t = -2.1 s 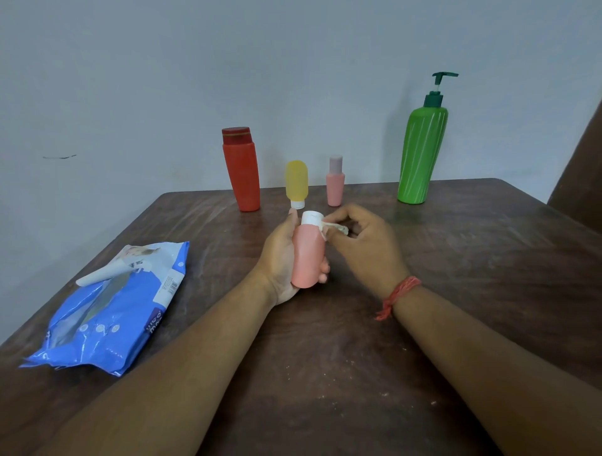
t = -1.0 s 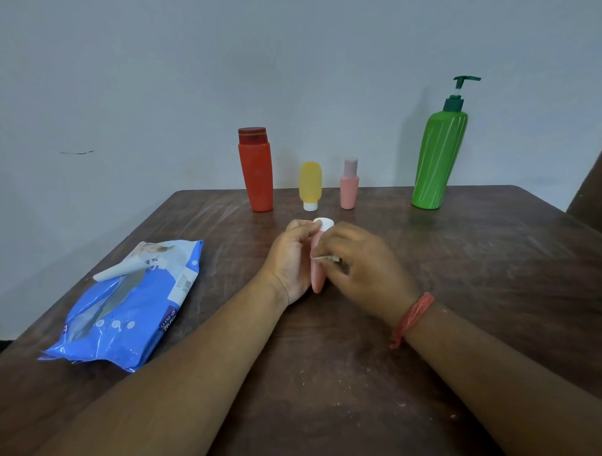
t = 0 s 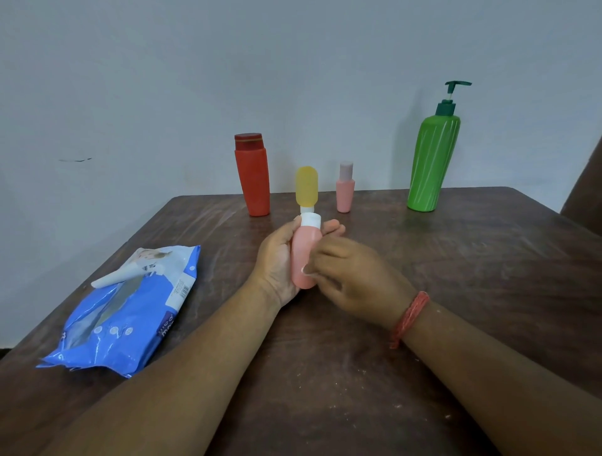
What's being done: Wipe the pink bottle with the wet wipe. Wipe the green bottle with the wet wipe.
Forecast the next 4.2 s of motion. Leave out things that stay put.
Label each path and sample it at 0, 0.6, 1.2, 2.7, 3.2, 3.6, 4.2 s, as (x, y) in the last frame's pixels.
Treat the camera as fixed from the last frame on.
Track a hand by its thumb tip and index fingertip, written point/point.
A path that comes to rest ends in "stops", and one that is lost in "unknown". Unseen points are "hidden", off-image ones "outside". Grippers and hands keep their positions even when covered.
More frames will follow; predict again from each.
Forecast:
salmon-pink squeeze bottle with white cap: (304, 251) (301, 249) (326, 266) (363, 237) (365, 210) (386, 189) (385, 186)
white wet wipe: (306, 271) (306, 273) (355, 233) (383, 204) (439, 206) (461, 206) (458, 206)
left hand: (300, 220)/(326, 225) (294, 218)/(327, 227) (318, 213)/(340, 242) (356, 262)/(350, 233) (377, 229)/(357, 218) (388, 207)/(375, 198) (396, 206)/(371, 196)
right hand: (317, 271)/(312, 270) (315, 273)/(314, 274) (347, 234)/(344, 229) (386, 210)/(391, 203) (446, 202)/(455, 199) (471, 204)/(481, 200) (469, 201)/(478, 197)

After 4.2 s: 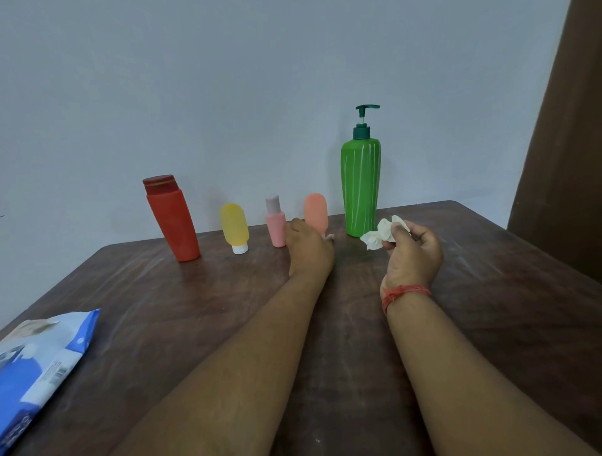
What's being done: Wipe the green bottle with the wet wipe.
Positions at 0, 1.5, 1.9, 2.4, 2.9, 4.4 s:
salmon-pink squeeze bottle with white cap: (316, 215) (304, 212) stops
white wet wipe: (383, 232) (390, 229) (282, 277) (264, 239) (284, 233) (263, 227)
green pump bottle: (361, 181) (295, 263) (256, 323) (255, 327) (248, 322) (257, 340)
left hand: (329, 235)/(303, 227) (312, 239)/(281, 218) (219, 280)/(271, 288) (236, 272)/(300, 295) (226, 272)/(293, 285) (233, 285)/(314, 302)
right hand: (394, 227)/(400, 222) (398, 221)/(404, 216) (284, 275)/(278, 274) (277, 245)/(272, 233) (305, 233)/(291, 222) (302, 219)/(264, 207)

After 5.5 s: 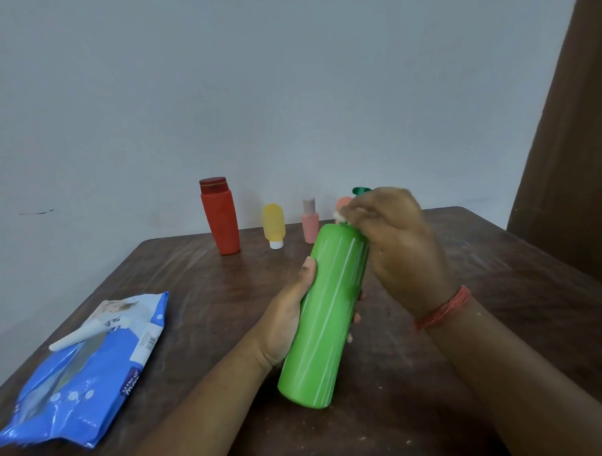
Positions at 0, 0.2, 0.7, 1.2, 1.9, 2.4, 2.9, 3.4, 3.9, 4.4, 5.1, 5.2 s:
white wet wipe: (339, 217) (323, 230) (325, 228) (328, 233) (305, 265) (319, 263) (329, 247) (324, 249) (316, 256) (314, 255) (328, 231) (317, 247)
green pump bottle: (328, 303) (326, 303) (332, 306) (305, 296) (296, 291) (297, 291) (308, 295) (308, 296) (308, 297) (316, 295) stops
left hand: (315, 257)/(361, 273) (314, 257)/(356, 277) (323, 262)/(354, 273) (284, 256)/(339, 268) (273, 255)/(327, 265) (275, 254)/(328, 267) (290, 256)/(340, 278) (289, 255)/(342, 275) (291, 256)/(341, 276) (306, 256)/(345, 278) (319, 269)/(335, 261) (318, 267)/(334, 263)
right hand: (361, 219)/(348, 208) (352, 236)/(329, 233) (356, 233)/(333, 231) (349, 252)/(331, 239) (334, 274)/(311, 263) (329, 263)/(322, 254) (345, 250)/(331, 240) (342, 249)/(328, 240) (332, 257)/(321, 247) (332, 255)/(323, 245) (348, 235)/(333, 222) (336, 252)/(321, 239)

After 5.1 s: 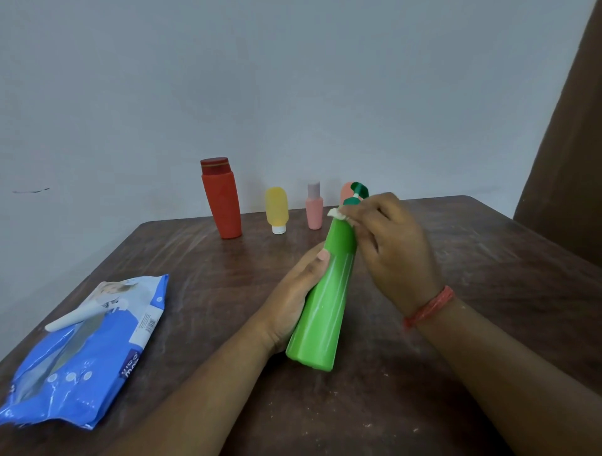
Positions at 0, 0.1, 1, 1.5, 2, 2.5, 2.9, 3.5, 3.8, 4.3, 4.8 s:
white wet wipe: (337, 214) (325, 230) (315, 256) (325, 246) (353, 211) (320, 241) (321, 242) (317, 246) (308, 253) (305, 265) (296, 280)
green pump bottle: (330, 279) (326, 279) (305, 272) (307, 274) (317, 277) (315, 273) (324, 274) (321, 274) (315, 272) (298, 265) (289, 260)
left hand: (326, 253)/(341, 246) (326, 251)/(341, 249) (285, 239)/(333, 250) (289, 238)/(340, 256) (299, 240)/(355, 266) (283, 234)/(346, 257) (294, 234)/(352, 254) (302, 235)/(348, 246) (289, 242)/(342, 252) (277, 237)/(322, 250) (264, 239)/(313, 249)
right hand: (357, 218)/(342, 205) (344, 236)/(329, 222) (334, 253)/(323, 250) (343, 246)/(333, 241) (360, 214)/(354, 206) (339, 234)/(329, 230) (340, 231)/(328, 226) (327, 249)/(316, 237) (334, 252)/(319, 245) (327, 264)/(312, 257) (314, 279)/(303, 273)

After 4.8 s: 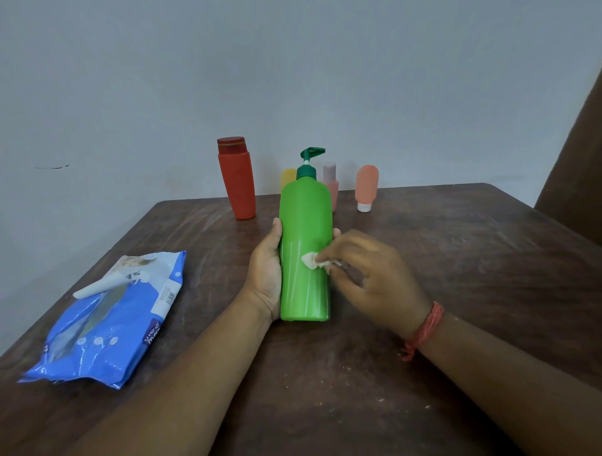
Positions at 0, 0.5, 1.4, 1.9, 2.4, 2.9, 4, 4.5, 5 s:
white wet wipe: (313, 260) (324, 242) (336, 239) (345, 235) (348, 239) (352, 241) (331, 247) (327, 249) (335, 241)
green pump bottle: (306, 241) (309, 243) (319, 252) (323, 252) (328, 253) (330, 253) (342, 257) stops
left hand: (282, 219)/(330, 231) (285, 220)/(329, 232) (297, 221)/(351, 239) (302, 222)/(356, 238) (307, 223)/(361, 245) (310, 225)/(362, 246) (328, 222)/(361, 243) (330, 231)/(360, 253) (317, 228)/(360, 251)
right hand: (331, 259)/(320, 253) (339, 247)/(330, 240) (355, 237)/(338, 231) (361, 240)/(348, 226) (364, 244)/(354, 235) (364, 248)/(358, 239) (349, 245)/(331, 240) (351, 245)/(329, 243) (356, 242)/(338, 235)

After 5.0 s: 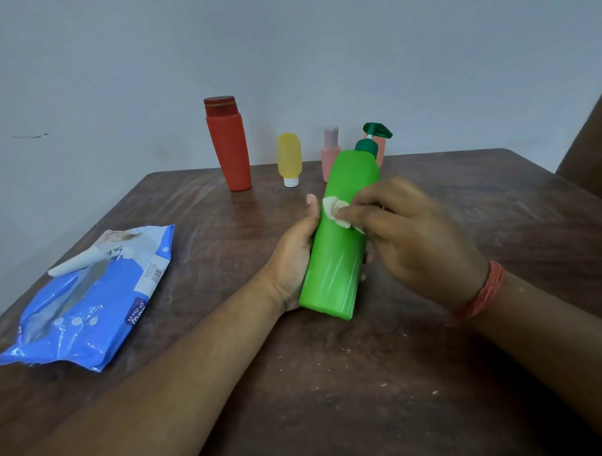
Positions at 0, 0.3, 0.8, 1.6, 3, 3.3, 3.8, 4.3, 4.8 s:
white wet wipe: (335, 211) (335, 211) (339, 204) (381, 175) (333, 216) (320, 245) (319, 247) (327, 250) (338, 229)
green pump bottle: (342, 227) (333, 222) (331, 219) (339, 230) (348, 244) (350, 238) (335, 223) (315, 210) (308, 205)
left hand: (315, 197)/(364, 222) (312, 194)/(362, 207) (309, 198)/(351, 205) (323, 201)/(373, 218) (319, 197)/(382, 236) (339, 179)/(381, 228) (302, 192)/(363, 210) (283, 192)/(338, 201) (280, 191)/(331, 194)
right hand: (359, 212)/(339, 205) (355, 214)/(338, 213) (359, 209)/(344, 201) (393, 186)/(386, 180) (364, 207)/(340, 208) (354, 242)/(323, 240) (352, 234)/(326, 230) (343, 249)/(336, 249) (349, 235)/(339, 231)

